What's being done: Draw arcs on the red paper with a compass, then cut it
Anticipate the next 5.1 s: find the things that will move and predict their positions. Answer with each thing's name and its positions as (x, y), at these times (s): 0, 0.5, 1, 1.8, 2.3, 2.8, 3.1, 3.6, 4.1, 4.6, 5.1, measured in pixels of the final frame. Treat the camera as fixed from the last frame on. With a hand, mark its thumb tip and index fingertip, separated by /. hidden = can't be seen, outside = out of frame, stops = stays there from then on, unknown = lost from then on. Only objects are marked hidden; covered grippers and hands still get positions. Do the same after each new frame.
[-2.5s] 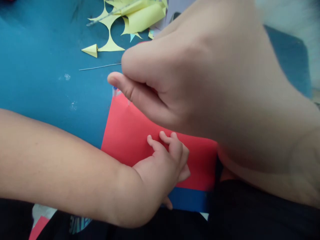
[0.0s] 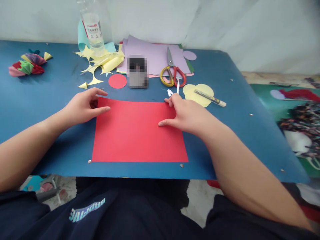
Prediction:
white and blue drawing compass: (174, 91) (172, 82) (161, 88) (169, 85) (173, 84) (153, 109) (149, 112) (160, 102) (157, 106) stops
right hand: (158, 123)/(167, 108) (153, 115)/(158, 97) (155, 104)/(149, 102) (161, 105)/(160, 99) (162, 104)/(161, 95) (151, 123)/(148, 118) (151, 121)/(150, 115) (161, 104)/(161, 106) (153, 103)/(148, 101) stops

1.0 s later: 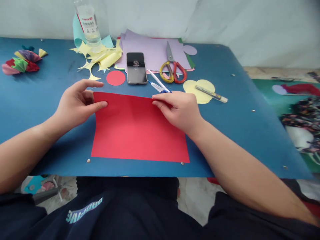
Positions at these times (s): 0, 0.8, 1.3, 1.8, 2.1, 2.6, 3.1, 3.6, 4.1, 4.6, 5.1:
white and blue drawing compass: (160, 85) (169, 82) (172, 80) (152, 106) (149, 109) (160, 99) (156, 103) stops
left hand: (106, 102)/(104, 87) (101, 98)/(96, 95) (103, 100)/(99, 97) (104, 104)/(102, 95) (104, 106)/(103, 97) (103, 106)/(102, 93) (105, 105)/(102, 96) stops
right hand: (154, 101)/(149, 100) (161, 102)/(159, 96) (161, 101)/(160, 92) (150, 121)/(148, 116) (150, 119)/(150, 112) (160, 102)/(160, 103) (152, 101)/(148, 99) (152, 102)/(147, 101) (154, 102)/(146, 99) stops

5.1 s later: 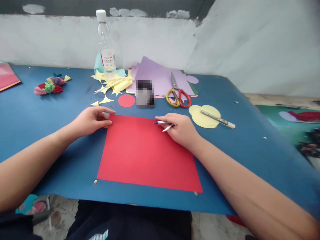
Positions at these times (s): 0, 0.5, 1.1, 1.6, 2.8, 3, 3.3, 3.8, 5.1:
white and blue drawing compass: (165, 125) (163, 125) (177, 125) (185, 123) (186, 120) (187, 119) (190, 118) (189, 118) (184, 120)
right hand: (160, 122)/(153, 120) (158, 121)/(151, 121) (170, 122)/(162, 123) (180, 121)/(172, 123) (182, 120)/(178, 121) (180, 119)/(180, 121) (184, 121)/(182, 121) (187, 121)/(181, 121) (184, 122)/(176, 121)

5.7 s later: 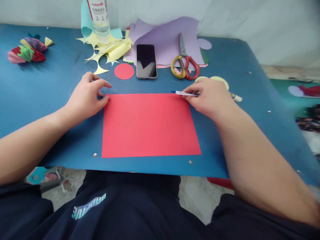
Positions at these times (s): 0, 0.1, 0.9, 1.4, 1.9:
white and blue drawing compass: (186, 94) (185, 93) (189, 94) (169, 92) (120, 109)
red rectangular paper sheet: (150, 124) (149, 124) (147, 124) (137, 124) (129, 124)
left hand: (110, 99)/(111, 90) (111, 97)/(113, 95) (113, 142)/(121, 106) (116, 141)/(121, 104) (117, 139)/(120, 104)
right hand: (184, 95)/(177, 97) (184, 95)/(177, 98) (185, 96)/(180, 98) (160, 101)/(166, 89) (102, 109)/(131, 110)

